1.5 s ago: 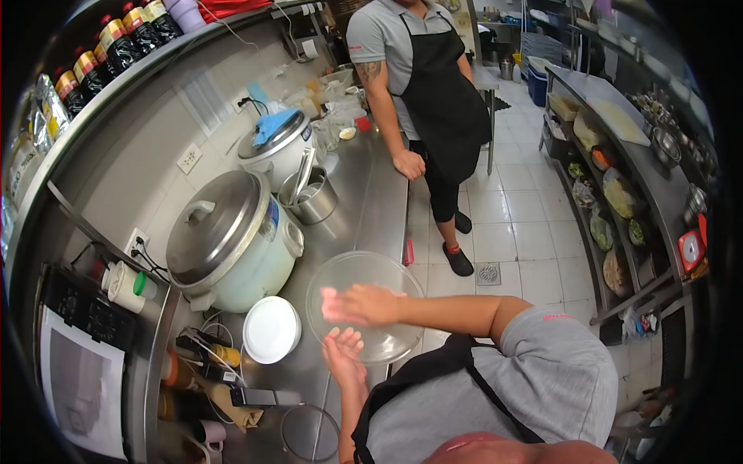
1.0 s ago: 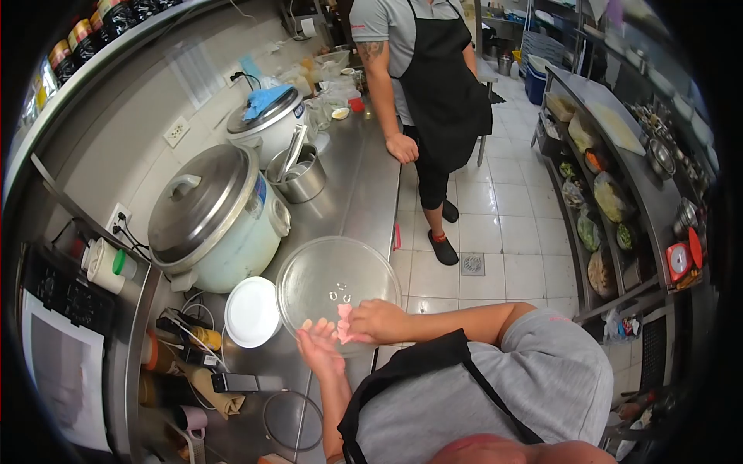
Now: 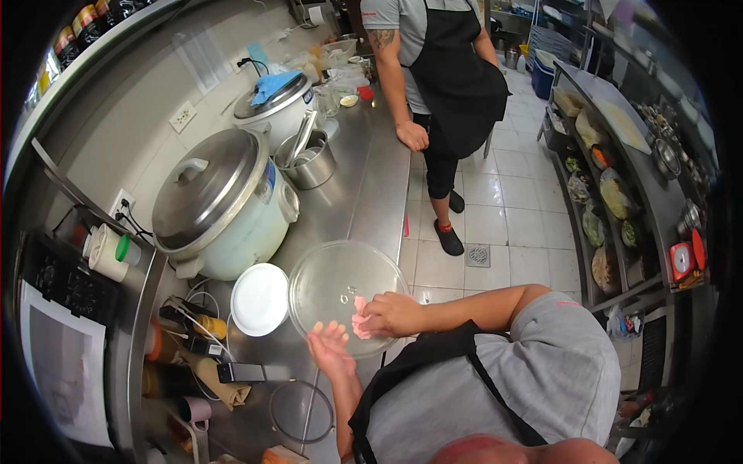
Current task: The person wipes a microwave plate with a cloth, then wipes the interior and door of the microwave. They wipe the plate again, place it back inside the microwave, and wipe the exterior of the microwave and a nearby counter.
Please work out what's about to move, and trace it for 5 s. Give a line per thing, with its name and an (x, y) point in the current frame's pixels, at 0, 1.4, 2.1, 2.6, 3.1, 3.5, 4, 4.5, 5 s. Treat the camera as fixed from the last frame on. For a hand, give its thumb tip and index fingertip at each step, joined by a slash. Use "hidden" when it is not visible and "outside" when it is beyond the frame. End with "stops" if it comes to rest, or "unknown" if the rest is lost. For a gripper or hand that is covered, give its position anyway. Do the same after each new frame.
round glass microwave plate: (349, 298) (351, 289) (340, 280) (340, 283) (342, 280) (340, 281) (340, 282) (338, 277) (340, 272)
pink cloth: (361, 318) (353, 282) (343, 290) (337, 275) (336, 248) (330, 263) (330, 260) (334, 296) (365, 264)
left hand: (306, 334)/(318, 324) (325, 324)/(335, 318) (327, 317)/(340, 317) (326, 314)/(338, 316) (324, 316)/(336, 318) (324, 316)/(335, 317) (324, 316)/(336, 317) (322, 313)/(338, 317) (324, 335)/(321, 343)
right hand: (375, 332)/(365, 328) (358, 283)/(357, 280) (344, 288)/(340, 284) (337, 272)/(338, 268) (330, 249)/(333, 244) (327, 263)/(331, 258) (328, 262)/(333, 258) (333, 297)/(329, 293) (336, 296)/(332, 291)

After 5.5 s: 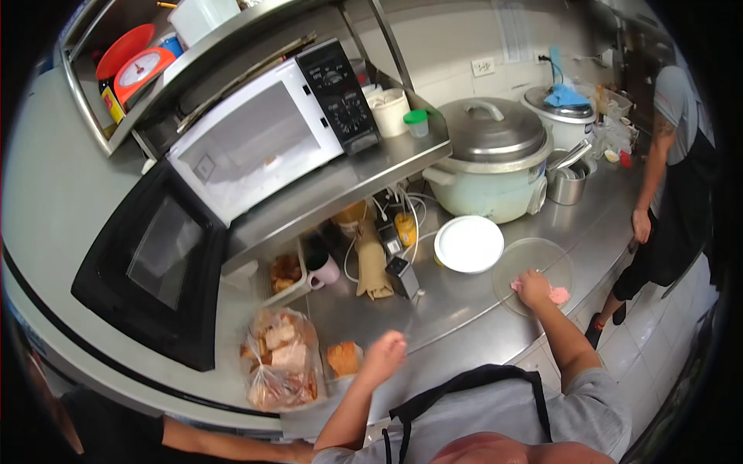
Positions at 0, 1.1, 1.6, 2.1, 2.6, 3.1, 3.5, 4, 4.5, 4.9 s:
pink cloth: (555, 295) hidden (558, 440) (550, 422) (557, 437) (552, 427) (550, 432) (543, 431) (548, 428) (550, 434)
left hand: (402, 343)/(402, 343) (258, 156)/(255, 154) (265, 168)/(257, 162) (260, 155)/(257, 159) (255, 154)/(252, 155) (272, 161)/(265, 168) (270, 163)/(250, 163) (271, 165)/(249, 171) (265, 160)/(250, 172) (261, 158)/(248, 169)
right hand: (517, 285)/(522, 281) (587, 402)/(586, 407) (553, 444)/(554, 444) (559, 427)/(561, 430) (562, 427)/(563, 433) (560, 427)/(562, 431) (547, 426)/(540, 431) (535, 431)/(529, 425) (541, 428)/(537, 423) (559, 434)/(562, 438)

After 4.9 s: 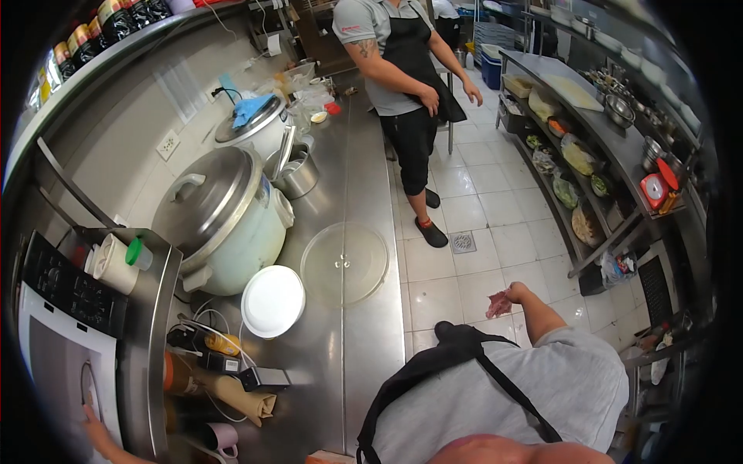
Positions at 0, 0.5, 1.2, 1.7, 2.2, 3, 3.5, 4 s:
round glass microwave plate: (344, 263) (344, 263) (344, 263) (344, 263) (344, 263) (364, 338) (179, 456) (83, 430)
pink cloth: (499, 304) (501, 306) (488, 297) (435, 241) (335, 244) (351, 314) (346, 342) (341, 341)
right hand: (504, 295)/(510, 293) (508, 295)/(513, 295) (497, 292)/(501, 287) (443, 220)/(442, 221) (341, 226)/(337, 216) (354, 291)/(339, 294) (339, 341)/(313, 341) (104, 404)/(82, 412)

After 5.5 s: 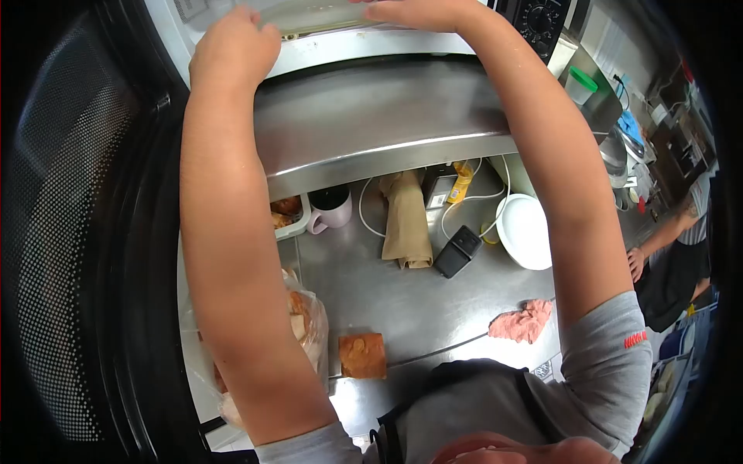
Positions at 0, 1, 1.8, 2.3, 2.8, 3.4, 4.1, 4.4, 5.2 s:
round glass microwave plate: (325, 16) (312, 20) (306, 14) (315, 14) (310, 15) outside hidden hidden hidden
black microwave door: (87, 232) (87, 232) (87, 232) (87, 232) (87, 232) (87, 232) outside outside outside
small jar with green lid: (579, 86) (579, 86) (579, 86) (579, 86) (579, 86) (579, 86) (579, 86) (579, 86) (577, 69)
left hand: (267, 25)/(252, 20) (259, 38)/(245, 30) (255, 39)/(247, 38) (258, 38)/(251, 27) (261, 27)/(242, 22) unknown
right hand: (371, 10)/(364, 3) (370, 12)/(366, 9) (371, 4)/outside (385, 15)/(378, 12) (382, 13)/(376, 9) (553, 320)/(543, 307) (569, 348)/(568, 334) (574, 333)/(575, 322) (576, 322)/(577, 321)

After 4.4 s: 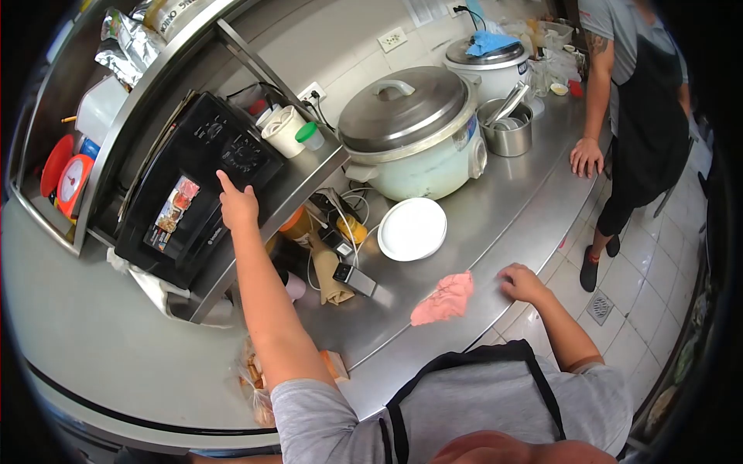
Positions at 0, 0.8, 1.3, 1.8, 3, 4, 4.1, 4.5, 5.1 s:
small jar with green lid: (310, 136) (291, 138) (273, 114) (282, 136) (514, 171) stops
cream paper tub: (284, 131) (284, 131) (294, 128) (305, 151) (507, 196) (507, 196) (507, 196) (505, 191) (509, 177)
white mug with spoon: (266, 117) (266, 117) (266, 117) (266, 117) (266, 117) (293, 129) (296, 131) (381, 135) (484, 193)
left hand: (250, 188)/(216, 171) (298, 143)/(279, 136) (283, 118)/(264, 114) (290, 153)/(280, 148) (322, 102)/(310, 97) (293, 122)/(275, 120) (297, 123)/(278, 120) (383, 141)/(361, 142) (495, 204)/(489, 197)
right hand: (503, 286)/(501, 275) (507, 274)/(505, 272) (507, 273)/(506, 272) (509, 274)/(507, 273) (505, 276)/(503, 272) (507, 275)/(505, 271) (507, 266)/(506, 261) (518, 205)/(516, 197) (537, 212)/(534, 195)

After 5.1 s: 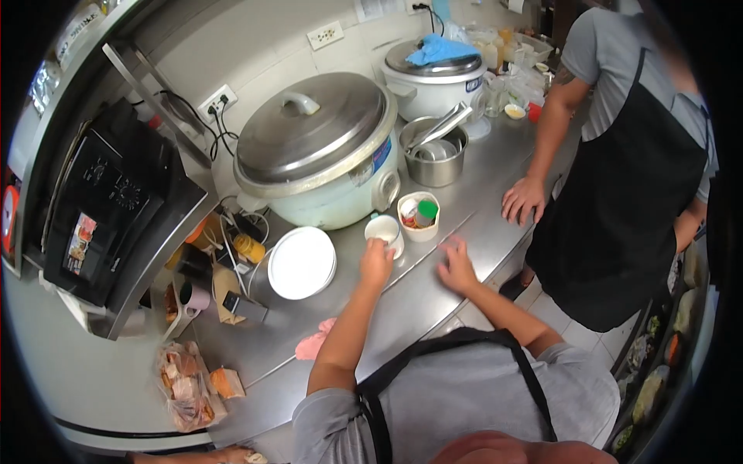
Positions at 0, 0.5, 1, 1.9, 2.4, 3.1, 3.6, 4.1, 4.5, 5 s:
pink cloth: (315, 342) (315, 342) (315, 342) (331, 346) (330, 343) (330, 342) (329, 344) (332, 345) stops
left hand: (393, 251)/(386, 243) (335, 295)/(322, 274) (318, 333)/(315, 321) (327, 337)/(325, 330) (326, 337)/(324, 328) (327, 336)/(324, 328) (327, 338)/(323, 329) (330, 338)/(324, 328) stops
right hand: (442, 266)/(442, 246) (653, 215)/(691, 213) (611, 293)/(669, 282) unknown

